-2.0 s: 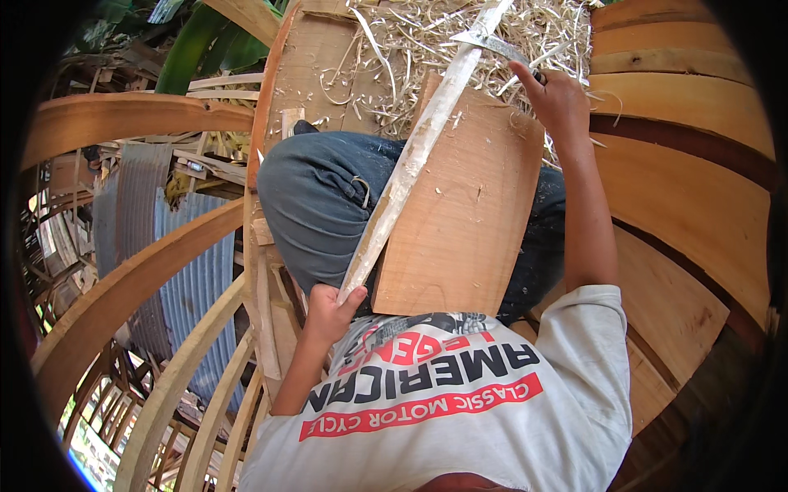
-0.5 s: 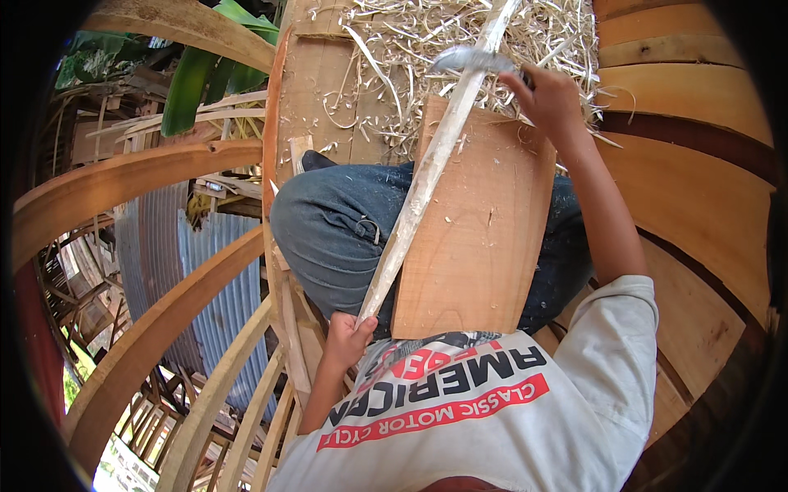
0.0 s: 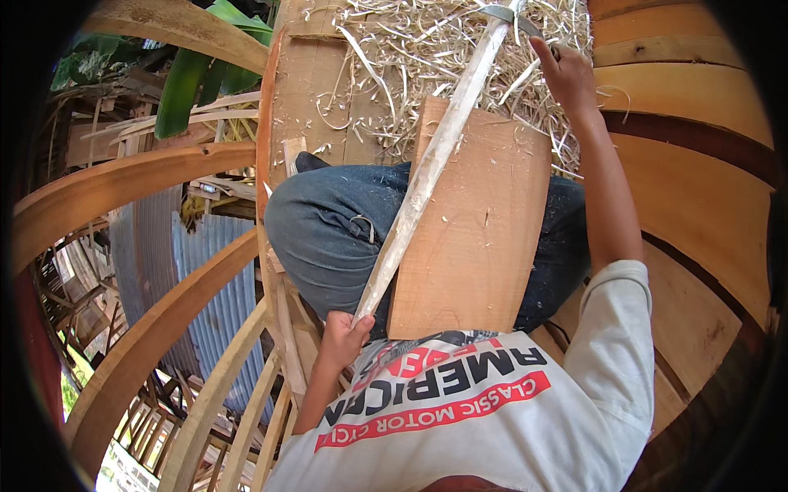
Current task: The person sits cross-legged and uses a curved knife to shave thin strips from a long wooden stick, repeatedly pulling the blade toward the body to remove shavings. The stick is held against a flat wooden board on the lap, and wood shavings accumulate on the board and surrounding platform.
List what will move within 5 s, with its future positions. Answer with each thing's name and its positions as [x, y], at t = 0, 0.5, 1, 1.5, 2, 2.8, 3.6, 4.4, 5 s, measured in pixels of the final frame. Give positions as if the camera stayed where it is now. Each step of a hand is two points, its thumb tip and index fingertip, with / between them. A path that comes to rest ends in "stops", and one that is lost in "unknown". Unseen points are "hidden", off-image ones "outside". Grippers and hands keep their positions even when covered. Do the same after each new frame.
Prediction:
curved knife with wooden handle: [529, 28] [531, 15] [503, 86] [536, 51] [528, 56] [563, 45] [553, 42] [523, 48] [604, 78]
long pale wooden stick: [445, 138] [439, 132] [446, 122] [452, 121] [440, 111] [443, 86] [449, 59] [462, 60] [484, 78]
left hand: [367, 313]/[358, 340] [361, 313]/[355, 338] [343, 312]/[346, 335] [347, 313]/[346, 335] [341, 311]/[344, 332] [337, 307]/[336, 325] [332, 302]/[333, 315] [338, 299]/[335, 316] [343, 308]/[332, 326]
right hand: [515, 56]/[540, 77] [524, 29]/[538, 61] [528, 100]/[517, 106] [545, 72]/[548, 90] [524, 91]/[526, 102] [570, 75]/[568, 76] [529, 81]/[528, 75] [521, 84]/[519, 73] [582, 100]/[579, 95]

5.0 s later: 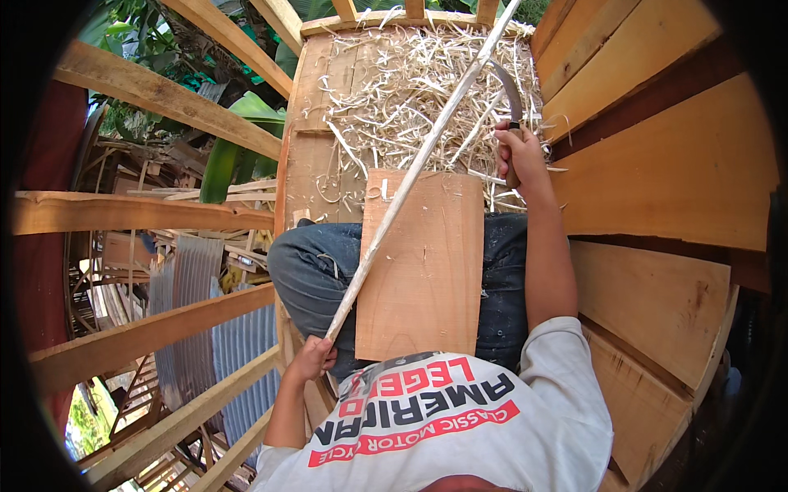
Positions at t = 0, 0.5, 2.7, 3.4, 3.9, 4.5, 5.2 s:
curved knife with wooden handle: [515, 108] [459, 265] [439, 292] [439, 292] [439, 292] [439, 292] [611, 162]
long pale wooden stick: [430, 145] [399, 178] [370, 152] [371, 172] [358, 192] [420, 187] [436, 130]
left hand: [330, 338]/[324, 356] [322, 345]/[321, 362] [298, 324]/[312, 335] [316, 337]/[315, 355] [308, 338]/[313, 358] [353, 348]/[343, 364] [358, 332]/[354, 338]
right hand: [498, 135]/[498, 132] [456, 303]/[465, 279] [441, 422]/[439, 422] [452, 439]/[449, 436] [464, 437]/[460, 433] [454, 319]/[476, 310] [613, 200]/[630, 193]

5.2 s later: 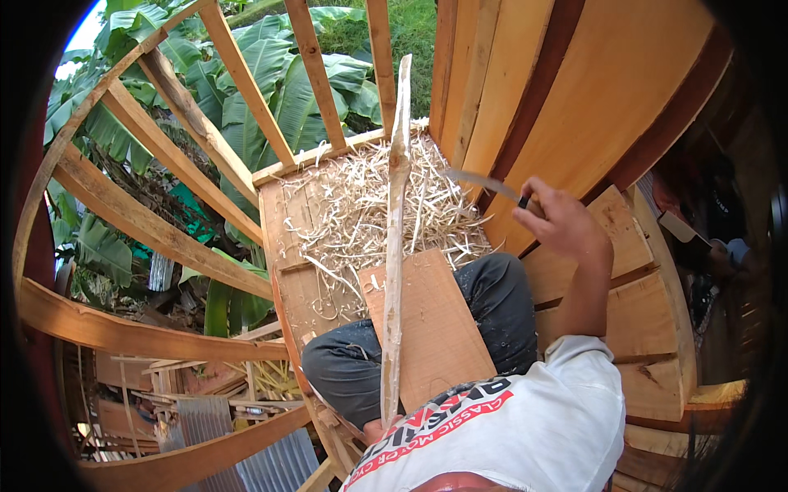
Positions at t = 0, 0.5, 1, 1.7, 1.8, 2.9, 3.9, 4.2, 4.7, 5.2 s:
curved knife with wooden handle: [507, 192] [387, 267] [434, 243] [423, 241] [419, 239] [415, 248] [395, 253] [388, 197] [387, 179] [415, 279]
long pale wooden stick: [395, 234] [404, 231] [410, 251] [396, 253] [393, 250] [385, 257] [386, 267] [387, 267] [388, 266] [384, 279]
left hand: [397, 414]/[395, 422] [403, 417]/[399, 427] [398, 424]/[396, 439] [396, 421]/[394, 443] [396, 421]/[394, 443] [407, 424]/[403, 433] [415, 417]/[411, 428] [415, 415]/[410, 426] [415, 416]/[411, 430] [411, 421]/[410, 433]
right hand: [521, 211]/[531, 201] [397, 275]/[411, 264] [436, 250]/[459, 248] [422, 251]/[448, 247] [418, 246]/[445, 243] [415, 255]/[443, 254] [397, 258]/[424, 242] [385, 205]/[420, 199] [383, 188]/[417, 189] [415, 289]/[434, 291]

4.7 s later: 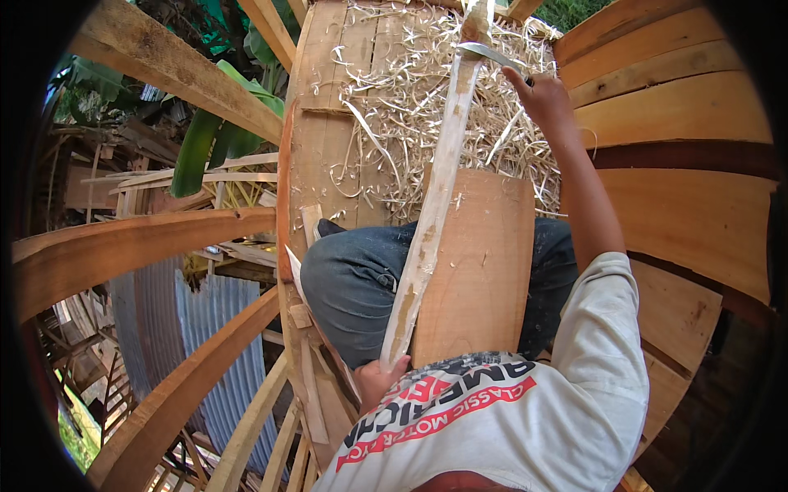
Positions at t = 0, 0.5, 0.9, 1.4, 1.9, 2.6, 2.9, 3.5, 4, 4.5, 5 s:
curved knife with wooden handle: [512, 65] [493, 211] [500, 233] [475, 280] [474, 283] [474, 278] [482, 266] [508, 243] [490, 258] [498, 271] [484, 242]
long pale wooden stick: [446, 160] [433, 173] [416, 184] [445, 190] [477, 197] [469, 214] [470, 219] [473, 217] [462, 239] [462, 235] [456, 226]
left hand: [408, 358]/[395, 367] [401, 361]/[393, 371] [384, 375]/[378, 365] [377, 380]/[368, 368] [405, 371]/[396, 364] [411, 375]/[399, 361] [415, 374]/[404, 362] [415, 375]/[400, 367] [415, 378]/[394, 368] [411, 381]/[391, 376] [412, 378]/[398, 367]
right hand: [503, 72]/[534, 97] [486, 221]/[499, 229] [494, 244]/[506, 252] [471, 294]/[492, 287] [471, 296]/[492, 291] [474, 291]/[501, 286] [476, 278]/[507, 274] [503, 255]/[529, 262] [482, 268]/[517, 264] [491, 282]/[520, 283] [479, 250]/[511, 246]

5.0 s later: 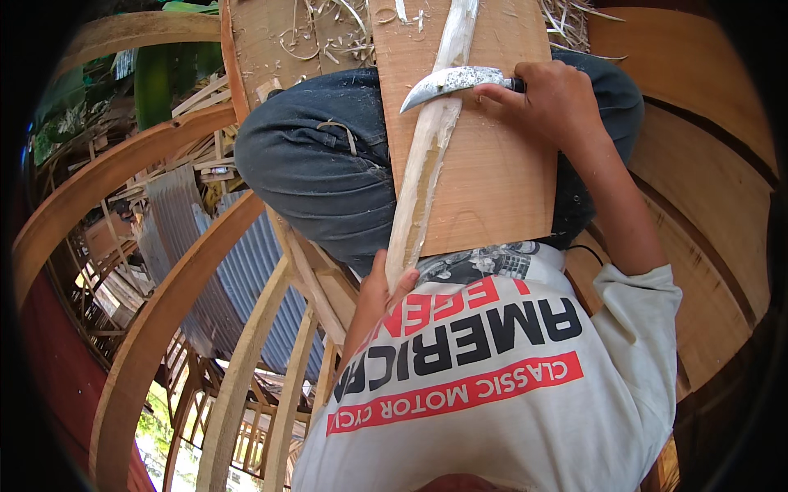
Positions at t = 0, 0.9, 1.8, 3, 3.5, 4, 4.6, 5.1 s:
curved knife with wooden handle: [490, 77] [536, 26] [522, 20] [536, 23] [526, 53] [531, 53] [567, 36] [535, 108]
long pale wooden stick: [451, 64] [463, 81] [455, 77] [453, 70] [461, 67] [463, 72] [462, 74] [472, 92]
left hand: [413, 269]/[398, 254] [414, 270]/[390, 261] [411, 270]/[390, 261] [409, 269]/[385, 266] [405, 286]/[385, 285] [401, 292]/[382, 290] stops
right hand: [482, 86]/[532, 85] [525, 40]/[572, 55] [510, 31]/[552, 46] [533, 32]/[563, 50] [541, 85]/[541, 73] [546, 90]/[544, 65] [557, 76]/[552, 58] [546, 140]/[546, 126]

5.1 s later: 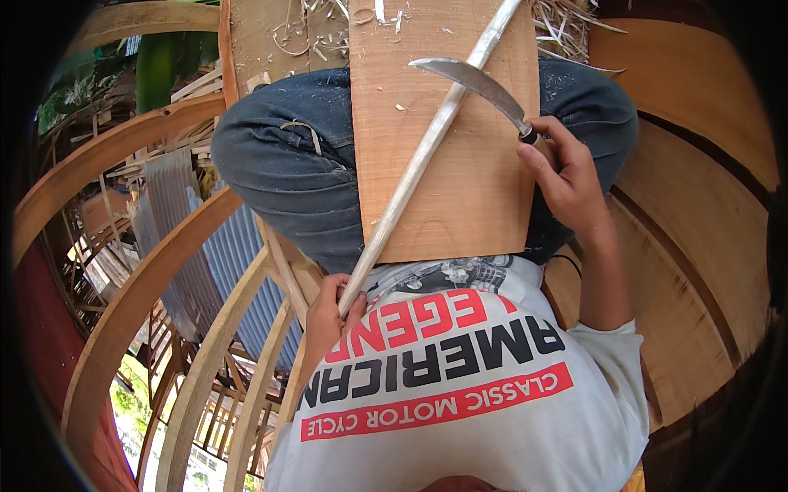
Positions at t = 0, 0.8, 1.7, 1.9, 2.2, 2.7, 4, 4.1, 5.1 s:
curved knife with wooden handle: [513, 114] [485, 156] [503, 127] [554, 87] [475, 158] [441, 211] [501, 165] [482, 192] [474, 178]
long pale wooden stick: [454, 96] [446, 107] [443, 128] [443, 123] [414, 116] [431, 112] [443, 136] [446, 133] [429, 144]
left hand: [362, 293]/[349, 284] [375, 295]/[364, 287] [375, 295]/[361, 288] [373, 292]/[362, 283] [365, 301]/[360, 281] [398, 276]/[398, 261] [407, 291]/[403, 266] [408, 291]/[404, 265] [401, 285]/[394, 263]
right hand: [522, 148]/[525, 134] [488, 174]/[517, 176] [508, 142]/[533, 152] [557, 110]/[572, 131] [468, 181]/[486, 183] [436, 232]/[479, 225] [493, 180]/[540, 192] [475, 207]/[524, 209] [457, 196]/[511, 190]

